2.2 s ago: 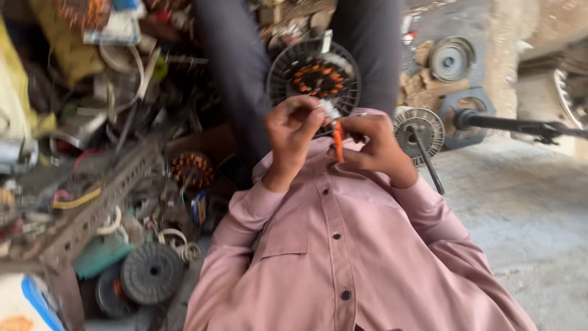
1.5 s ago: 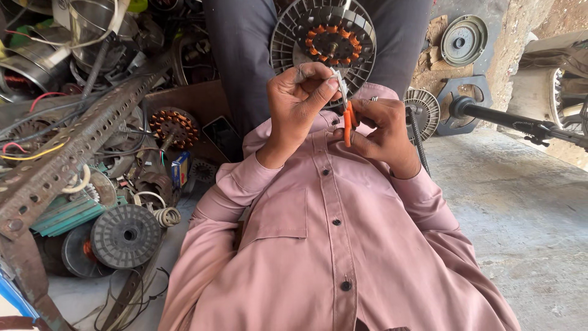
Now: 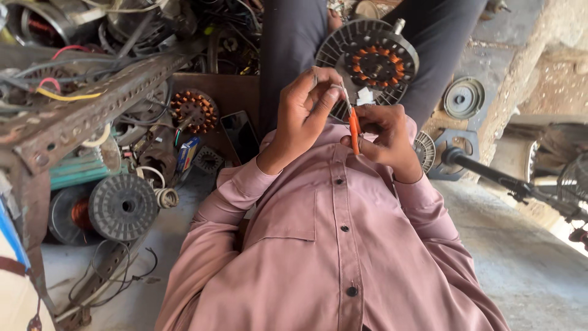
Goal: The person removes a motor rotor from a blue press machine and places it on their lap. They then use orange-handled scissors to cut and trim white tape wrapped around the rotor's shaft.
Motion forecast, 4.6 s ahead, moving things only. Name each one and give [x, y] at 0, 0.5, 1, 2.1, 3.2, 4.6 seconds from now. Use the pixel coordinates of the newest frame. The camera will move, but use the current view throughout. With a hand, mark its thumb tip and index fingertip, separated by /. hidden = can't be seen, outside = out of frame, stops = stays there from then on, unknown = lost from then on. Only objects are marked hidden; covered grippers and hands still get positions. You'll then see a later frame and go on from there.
orange-handled scissors: [353, 120] [352, 120] [346, 124] [368, 114] [408, 89] [408, 89]
small white insulation paper piece: [337, 87] [330, 92] [326, 96] hidden [358, 120] [365, 110]
left hand: [338, 91]/[338, 83] [329, 94]/[316, 70] [328, 99]/[305, 80] [326, 96]/[317, 89] [355, 117]/[345, 107] [364, 112]/[361, 109]
right hand: [343, 141]/[348, 119] [352, 136]/[353, 117] [347, 142]/[348, 121] [361, 123]/[365, 112] [365, 125]/[361, 123] [368, 114]/[371, 104]

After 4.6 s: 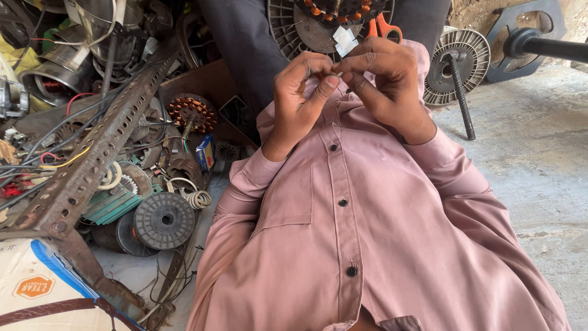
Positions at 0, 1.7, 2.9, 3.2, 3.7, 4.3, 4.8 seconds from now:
copper-wound motor rotor with shaft: [338, 6] [346, 2] [332, 6] [332, 6] [328, 7] [325, 9] [323, 13]
small white insulation paper piece: [336, 74] [376, 32] [328, 17] [327, 19] [326, 22] [322, 25] [319, 28]
left hand: [336, 77]/[333, 73] [352, 8]/outside [328, 23]/[322, 11] [330, 23]/[322, 9] [333, 21]/[327, 4] [327, 23]/[319, 12] [318, 27]/[313, 15]
right hand: [342, 77]/[339, 67] [374, 35]/[382, 29] [340, 12]/[327, 9] [339, 14]/[331, 14] [343, 18]/[329, 16] [345, 29]/[323, 18] [336, 27]/[313, 14]

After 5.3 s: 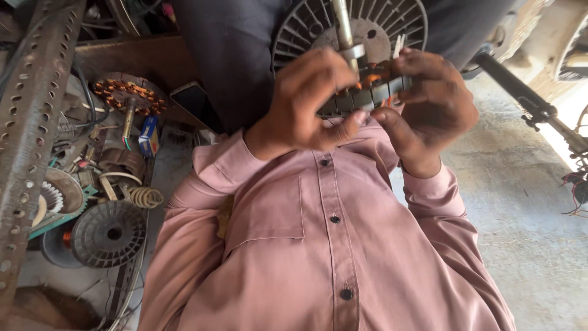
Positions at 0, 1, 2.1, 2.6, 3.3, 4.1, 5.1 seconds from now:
orange-handled scissors: [381, 93] [381, 93] [381, 93] [381, 93] [389, 91] [365, 138] [360, 152]
copper-wound motor rotor with shaft: [364, 92] [355, 80] [357, 98] [357, 111] [350, 147] stops
small white insulation paper piece: hidden hidden hidden hidden hidden [351, 148] [356, 165]
left hand: [367, 111]/[353, 79] [357, 108]/[349, 77] [359, 118]/[344, 96] [356, 125]/[355, 103] [362, 157]/[368, 152] [350, 155]/[353, 143] [354, 175]/[357, 165]
right hand: [376, 111]/[401, 93] [366, 107]/[396, 101] [369, 117]/[367, 94] [356, 107]/[365, 119] [379, 130]/[409, 110] [363, 182]/[371, 160] [349, 198]/[352, 180]

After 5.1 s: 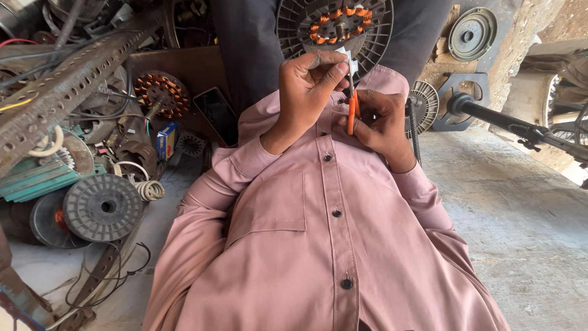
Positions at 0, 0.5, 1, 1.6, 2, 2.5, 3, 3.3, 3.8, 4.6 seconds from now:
orange-handled scissors: [353, 103] [351, 103] [348, 105] [345, 102] [347, 104] [349, 103] [357, 68] [367, 66] [380, 69] [355, 103]
small white insulation paper piece: [345, 59] [346, 66] [342, 58] [340, 64] [339, 64] [336, 56] [328, 63] [323, 67] stops
left hand: [344, 65]/[346, 60] [344, 70]/[347, 67] [336, 67]/[338, 59] [335, 67]/[333, 62] [336, 68]/[335, 68] [336, 66]/[334, 67] [322, 65]/[316, 57] [302, 55]/[300, 48] [349, 71]/[351, 71] [346, 68]/[342, 76]
right hand: [343, 118]/[345, 99] [346, 116]/[346, 98] [339, 120]/[343, 103] [337, 116]/[341, 101] [335, 119]/[343, 104] [340, 117]/[345, 104] [356, 67]/[363, 52] [362, 67]/[371, 55] [357, 78]/[368, 64] [341, 118]/[346, 102]

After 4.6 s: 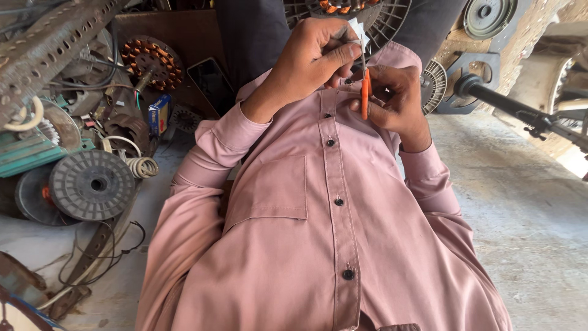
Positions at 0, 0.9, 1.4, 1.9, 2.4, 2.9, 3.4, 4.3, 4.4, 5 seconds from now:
orange-handled scissors: [366, 86] [366, 85] [364, 87] [366, 82] [375, 37] [396, 30] [400, 35] [362, 75] stops
small white insulation paper piece: hidden hidden hidden hidden hidden hidden [367, 39] [364, 28] [362, 29] [359, 33]
left hand: [361, 47]/[355, 55] [355, 38]/[354, 40] [362, 47]/[360, 45] [358, 43]/[356, 41] [328, 42]/[326, 27] [328, 46]/[331, 22] [364, 37]/[363, 40] [356, 33]/[360, 36] [354, 33]/[359, 36] [351, 32]/[351, 38]
right hand: [350, 103]/[356, 84] [352, 105]/[359, 88] [351, 107]/[356, 86] [357, 96]/[363, 86] [369, 40]/[382, 21] [379, 38]/[394, 19] [371, 53]/[386, 32] [345, 97]/[353, 73] [345, 98]/[353, 76] [349, 89]/[357, 77]

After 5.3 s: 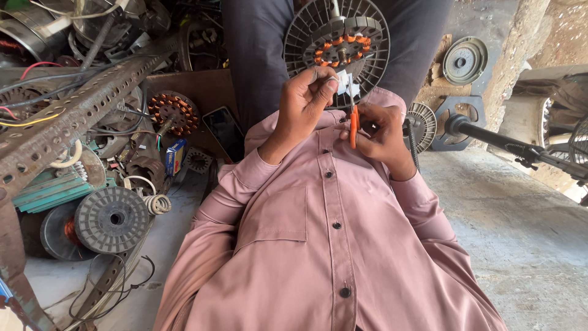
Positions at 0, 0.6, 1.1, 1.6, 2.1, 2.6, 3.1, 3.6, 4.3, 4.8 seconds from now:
orange-handled scissors: [354, 117] [351, 120] [353, 119] [371, 92] [365, 88] [390, 78] [381, 85] [350, 120] stops
small white insulation paper piece: [341, 81] [341, 89] [341, 90] [321, 85] hidden hidden hidden hidden hidden hidden
left hand: [336, 83]/[339, 81] [341, 94]/[340, 92] [341, 92]/[340, 94] [327, 88]/[323, 82] [317, 86]/[311, 80] [349, 96]/[345, 86] [347, 93]/[352, 89] [341, 89]/[346, 85] stops
right hand: [344, 129]/[347, 120] [341, 137]/[345, 118] [344, 137]/[352, 126] [359, 101]/[368, 83] [363, 95]/[366, 78] [372, 89]/[382, 73] [356, 94]/[370, 80] [337, 137]/[342, 119] stops

